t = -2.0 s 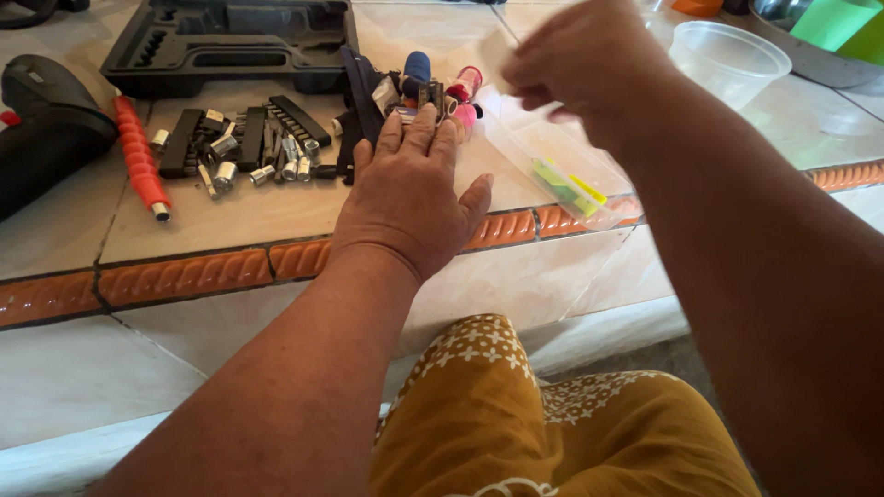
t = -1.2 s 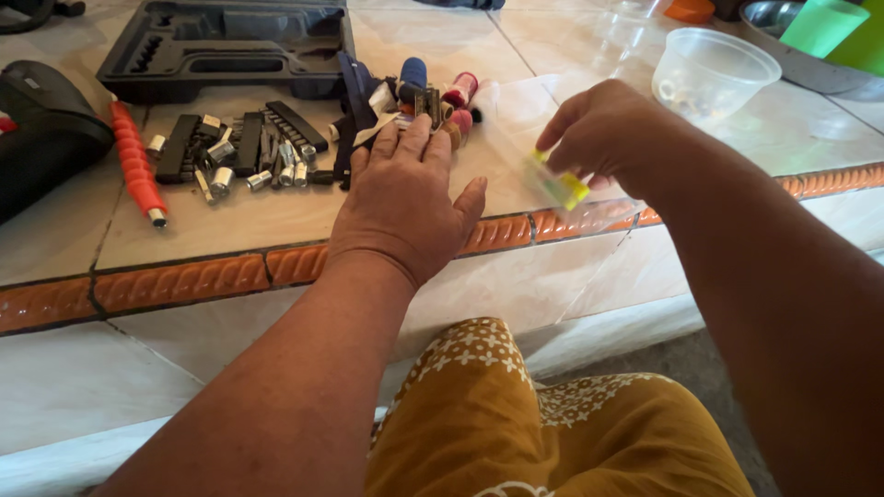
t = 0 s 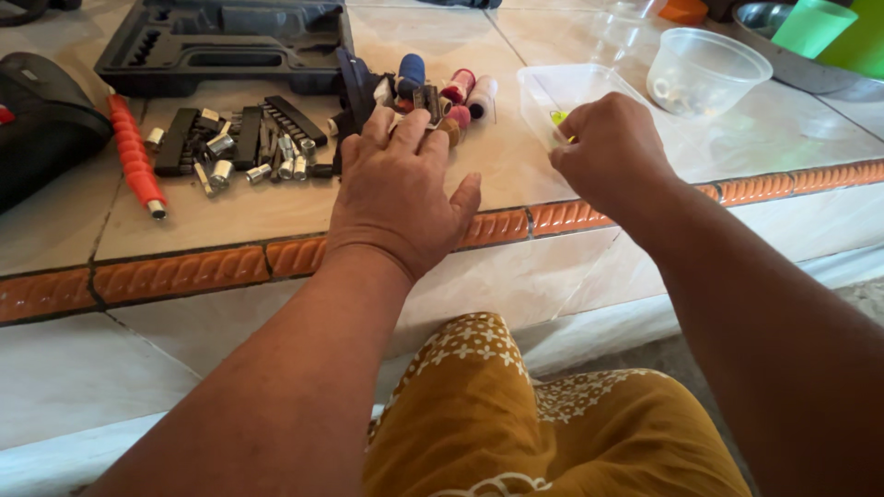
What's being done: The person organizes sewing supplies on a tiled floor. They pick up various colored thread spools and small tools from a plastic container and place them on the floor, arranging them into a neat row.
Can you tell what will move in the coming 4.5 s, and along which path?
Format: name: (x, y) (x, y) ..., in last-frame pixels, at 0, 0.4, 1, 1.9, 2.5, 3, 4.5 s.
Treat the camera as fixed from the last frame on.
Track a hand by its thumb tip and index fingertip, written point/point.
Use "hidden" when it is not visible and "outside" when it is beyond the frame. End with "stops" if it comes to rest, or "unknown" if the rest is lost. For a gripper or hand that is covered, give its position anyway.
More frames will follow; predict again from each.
small black and gold needle packet: (428, 99) (428, 99) (428, 99) (449, 143) (444, 121) (561, 128) (561, 128)
blue and white needle packet: hidden hidden hidden hidden (444, 139) (444, 139) (588, 63)
left hand: (474, 182)/(441, 129) (451, 173)/(432, 123) (424, 159)/(412, 111) (427, 160)/(426, 133) (435, 152)/(424, 123) (445, 155)/(424, 139) (424, 172)/(401, 93)
right hand: (558, 156)/(562, 142) (516, 121)/(530, 93) (435, 143)/(441, 100) (452, 140)/(459, 132) (455, 131)/(458, 124) (572, 85)/(579, 66) (595, 82)/(604, 59)

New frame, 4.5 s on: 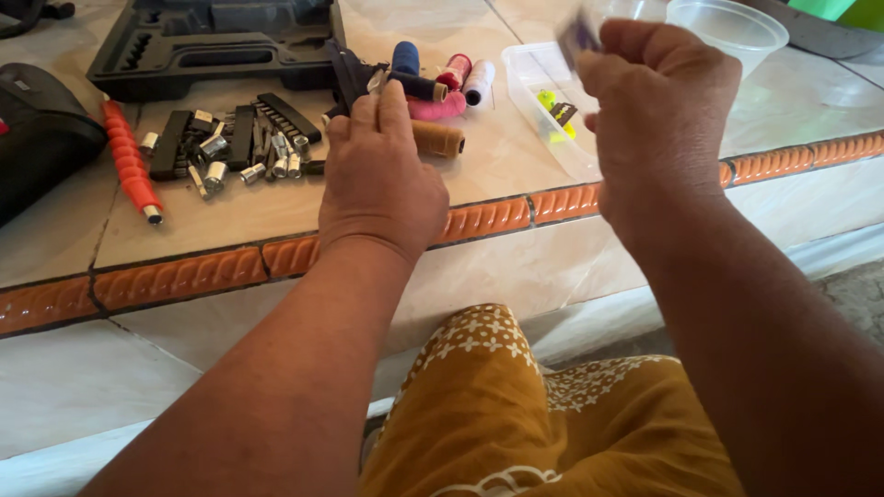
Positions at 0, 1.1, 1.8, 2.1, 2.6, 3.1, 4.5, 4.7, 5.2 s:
cream paper packet: hidden hidden hidden (406, 90) (562, 89) (568, 112) stops
blue and white needle packet: (577, 39) (598, 143) stops
brown thread spool: (438, 139) (438, 139) (438, 139) (438, 139) (438, 139) (430, 137) (588, 117) (601, 126) (629, 147)
left hand: (414, 163)/(386, 81) (415, 147)/(345, 43) (430, 154)/(344, 56) (413, 154)/(363, 55) (410, 161)/(374, 75) (410, 152)/(373, 72) (401, 158)/(379, 80) (402, 155)/(380, 79) (402, 149)/(365, 74)
right hand: (586, 59)/(594, 33) (403, 110)/(380, 123) (397, 87)/(381, 127) (425, 70)/(420, 115) (575, 50)/(591, 74) (439, 144)/(462, 104) (584, 102)/(600, 110) (575, 102)/(586, 95) (446, 107)/(462, 54)

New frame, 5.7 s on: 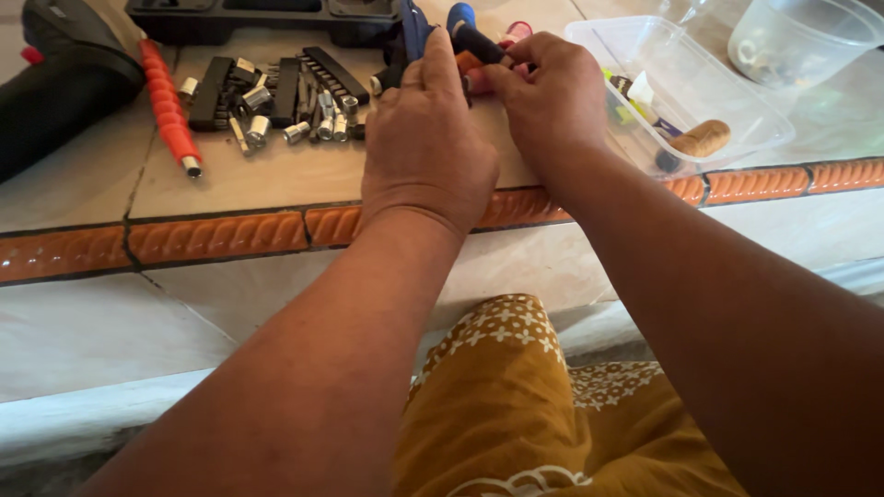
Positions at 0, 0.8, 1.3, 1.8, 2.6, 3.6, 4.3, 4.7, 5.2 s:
dark navy thread spool: (479, 46) outside (634, 130) stops
small dark metal fastener: hidden (464, 85) (464, 85) (454, 79) (504, 57) hidden hidden hidden hidden
dark maroon needle packet: hidden hidden hidden hidden hidden hidden (439, 54) (537, 27) (605, 81)
left hand: (460, 118)/(428, 26) (453, 122)/(433, 32) (446, 121)/(420, 27) (453, 100)/(412, 22) (452, 120)/(423, 28) (427, 89)/(388, 11) (439, 88)/(398, 18) (443, 122)/(417, 24) (446, 125)/(429, 35)
right hand: (486, 70)/(502, 59) (657, 27)/(673, 17) (522, 94)/(534, 80) (455, 100)/(477, 99) (512, 85)/(520, 87) (412, 67)/(387, 67) (450, 87)/(431, 89) (551, 63)/(546, 51) (633, 75)/(657, 31)

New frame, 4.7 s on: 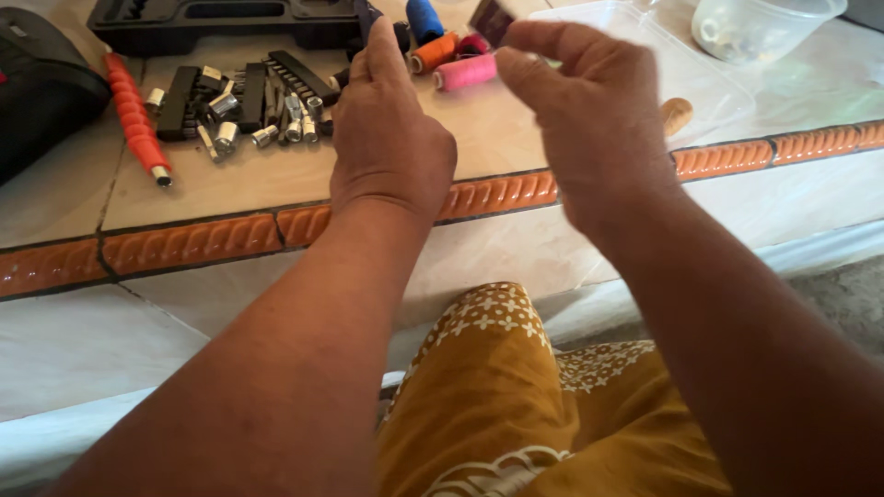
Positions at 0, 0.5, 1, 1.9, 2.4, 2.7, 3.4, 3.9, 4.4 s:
dark maroon needle packet: (492, 19) (562, 68) (626, 112) (626, 112) (626, 112) (626, 112) (626, 112) hidden hidden
pink thread spool: (466, 73) (466, 73) (441, 79) (474, 107) (475, 88) (564, 13) (641, 108) stops
navy blue zipper: (371, 31) (371, 31) (371, 31) (371, 31) (371, 31) (371, 31) (371, 31) (390, 51) (392, 50)
left hand: (409, 118)/(375, 23) (412, 121)/(388, 33) (428, 113)/(399, 30) (437, 119)/(410, 40) (425, 120)/(412, 48) (415, 118)/(405, 43) (405, 100)/outside (404, 88)/outside (425, 106)/(350, 12)
right hand: (501, 52)/(498, 42) (585, 61)/(603, 17) (432, 120)/(440, 54) (454, 116)/(464, 96) (469, 93)/(465, 79) (566, 35)/(556, 10) (411, 103)/(427, 56) (400, 99)/(442, 83) (387, 91)/(406, 79)

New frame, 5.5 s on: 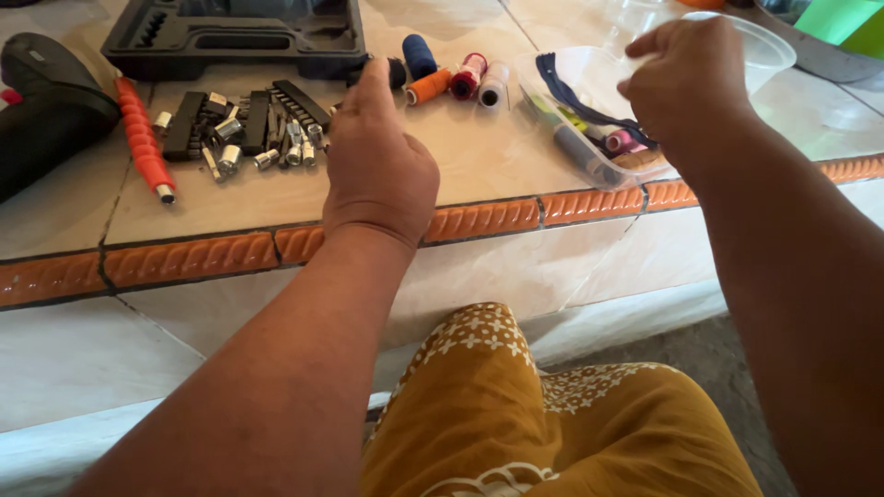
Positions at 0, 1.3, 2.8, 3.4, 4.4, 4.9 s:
black zipper: hidden (404, 86) (613, 132) stops
left hand: (393, 129)/(377, 57) (384, 126)/(343, 45) (387, 127)/(331, 33) (431, 87)/(367, 42) (482, 113)/(411, 78) (461, 97)/(399, 82)
right hand: (617, 86)/(627, 54) (422, 45)/(417, 24) (393, 150)/(388, 123) (366, 100)/(354, 86) (399, 155)/(415, 116) (408, 140)/(419, 126)

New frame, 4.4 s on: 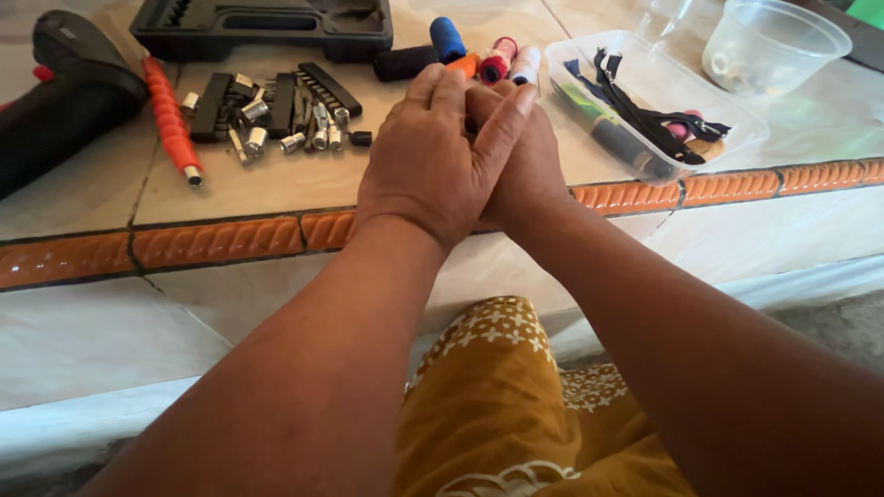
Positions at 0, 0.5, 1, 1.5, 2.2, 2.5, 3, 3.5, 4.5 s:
black thread spool with white core: (471, 124) (463, 114) (551, 109) (642, 104) stops
white thread spool: (525, 65) (525, 65) (525, 65) (525, 65) (528, 95) (526, 123) (542, 110) (568, 103) (618, 88)
left hand: (528, 103)/(451, 65) (505, 85)/(436, 70) (489, 87)/(421, 73) (474, 131)/(440, 85) (476, 113)/(440, 78) (492, 121)/(457, 83) (500, 108)/(479, 105) (444, 111)/(440, 69) (452, 112)/(443, 71)
right hand: (433, 146)/(451, 106) (445, 130)/(457, 116) (638, 61)/(642, 42) (504, 133)/(521, 73) (506, 108)/(530, 78) (508, 133)/(532, 104) (522, 122)/(539, 95) (581, 87)/(600, 31) (487, 100)/(501, 66)

